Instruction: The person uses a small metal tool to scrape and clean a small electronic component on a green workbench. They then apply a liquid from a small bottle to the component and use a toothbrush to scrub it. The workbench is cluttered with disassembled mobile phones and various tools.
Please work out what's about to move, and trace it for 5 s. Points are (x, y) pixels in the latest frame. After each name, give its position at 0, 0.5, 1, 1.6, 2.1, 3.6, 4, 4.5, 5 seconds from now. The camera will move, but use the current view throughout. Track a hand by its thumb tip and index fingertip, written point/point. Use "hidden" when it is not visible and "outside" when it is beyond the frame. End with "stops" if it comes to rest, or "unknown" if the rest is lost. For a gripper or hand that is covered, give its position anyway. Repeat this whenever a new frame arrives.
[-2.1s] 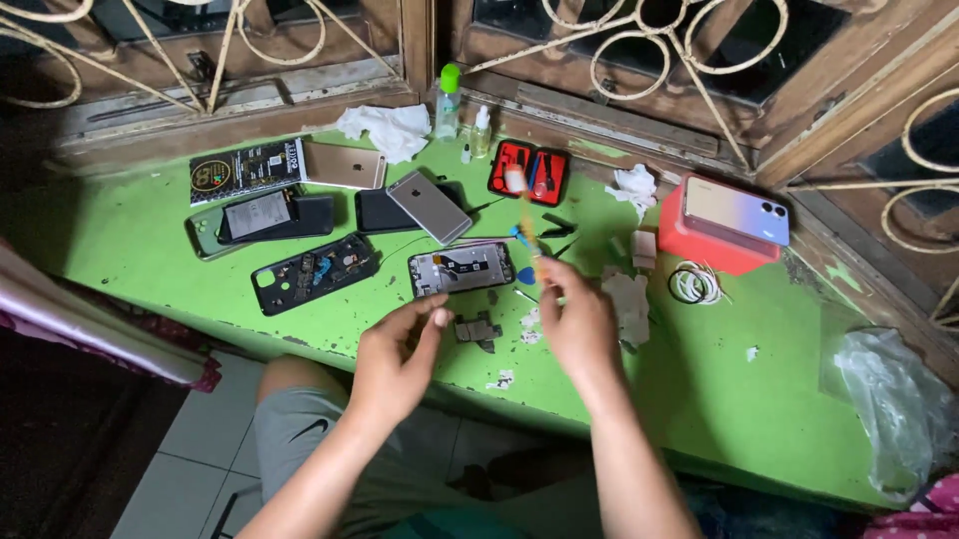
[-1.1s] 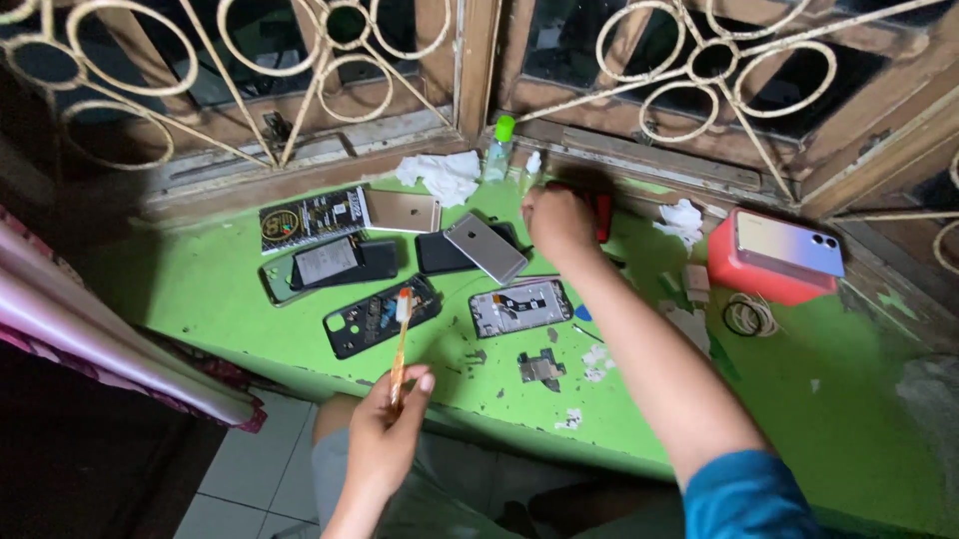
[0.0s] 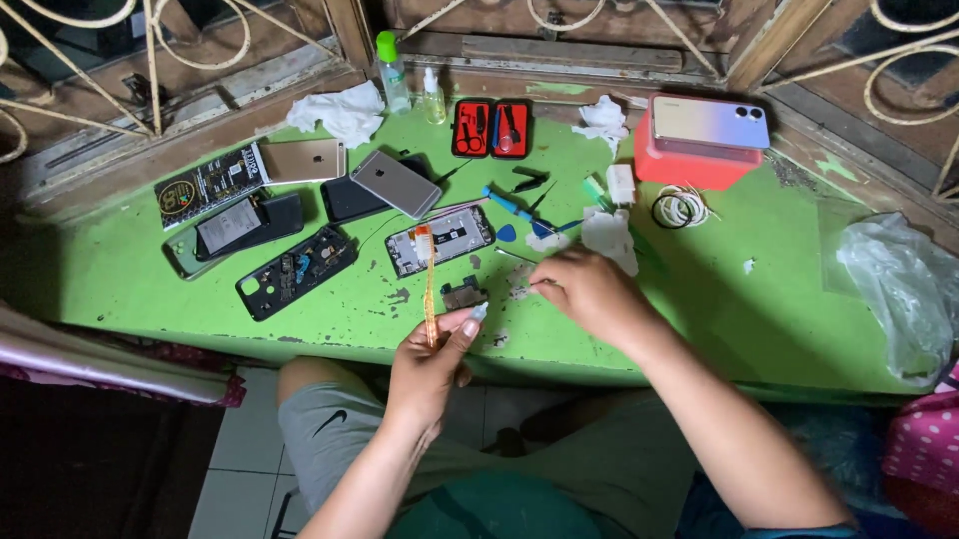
orange toothbrush: (429, 296) (444, 300) (454, 301) (480, 314) (481, 316) (484, 315) (446, 303) (438, 309) (431, 310)
tiny clear dropper bottle: (478, 313) (490, 314) (500, 315) (516, 274) (511, 288) (517, 275) (487, 311) (472, 323) (467, 324)
left hand: (476, 323)/(476, 312) (487, 324)/(485, 314) (494, 324)/(493, 322) (466, 333)/(498, 361) (468, 334)/(499, 360) (470, 334)/(497, 361) (465, 310)/(478, 338) (459, 317)/(468, 331) (454, 319)/(467, 325)
right hand: (540, 287)/(535, 282) (532, 299)/(526, 288) (497, 327)/(493, 308) (516, 279)/(511, 263) (510, 292)/(504, 283) (514, 278)/(512, 268) (484, 313)/(484, 296) (469, 330)/(473, 307) (531, 292)/(529, 290)

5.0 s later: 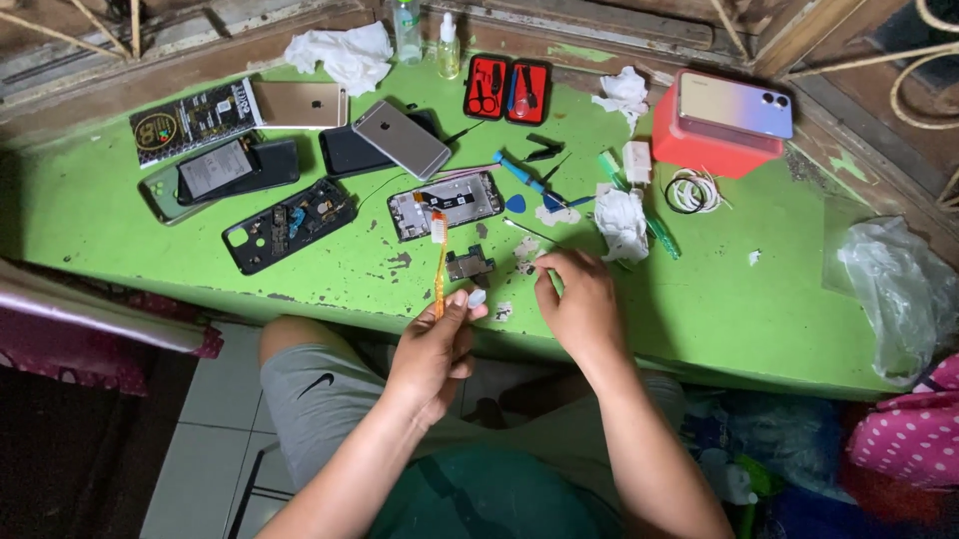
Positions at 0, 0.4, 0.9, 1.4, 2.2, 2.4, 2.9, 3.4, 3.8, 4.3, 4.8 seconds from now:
orange toothbrush: (439, 280) (430, 280) (436, 283) (425, 289) (409, 277) (401, 277) (381, 273) (341, 241) (357, 286) (417, 279) (557, 323)
tiny clear dropper bottle: (477, 298) (468, 297) (474, 302) (467, 312) (457, 299) (449, 293) (426, 283) (414, 135) (418, 106) (422, 74) (422, 74)
left hand: (464, 291)/(475, 298) (455, 289)/(468, 296) (463, 295)/(475, 299) (460, 306)/(473, 306) (446, 292)/(461, 293) (445, 291)/(454, 284) (422, 283)/(429, 273) (336, 265)/(390, 254) (351, 313)/(381, 307) (439, 295)/(454, 302) (428, 272)/(412, 275)
right hand: (542, 269)/(539, 267) (531, 277)/(528, 270) (495, 301)/(484, 293) (471, 306)/(499, 306) (461, 293)/(477, 290) (454, 271)/(465, 299) (428, 260)/(441, 286) (409, 138)/(412, 127) (420, 87)/(428, 81) (456, 304)/(449, 281) (572, 371)/(569, 345)

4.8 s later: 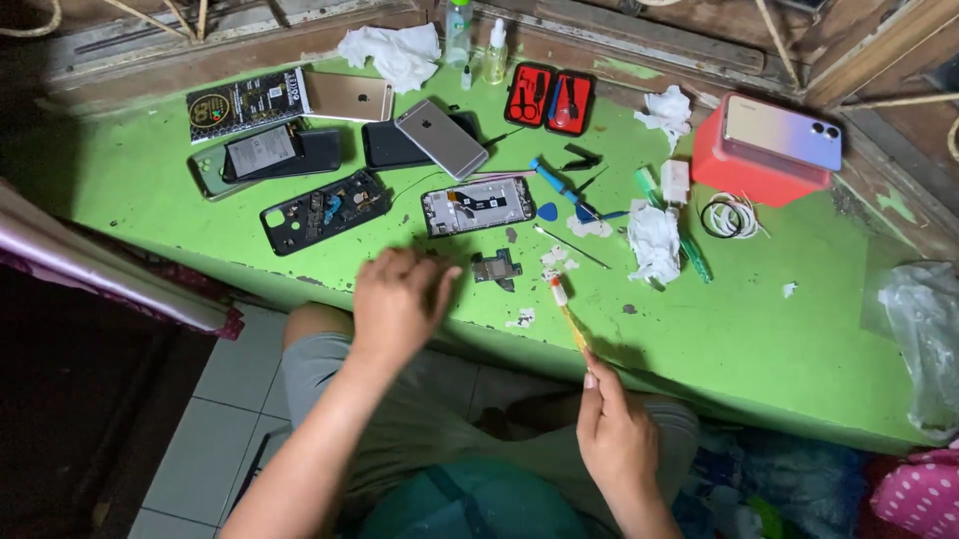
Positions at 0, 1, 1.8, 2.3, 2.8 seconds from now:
orange toothbrush: (578, 335) (572, 335) (573, 342) (561, 321) (575, 344)
left hand: (455, 270)/(439, 272) (422, 287)/(426, 274) (423, 285)/(426, 274) (576, 368)/(596, 345) (582, 353)/(585, 346)
right hand: (590, 386)/(588, 360) (588, 388)/(586, 359) (587, 394)/(586, 362) (572, 385)/(579, 358) (688, 317)/(711, 291)

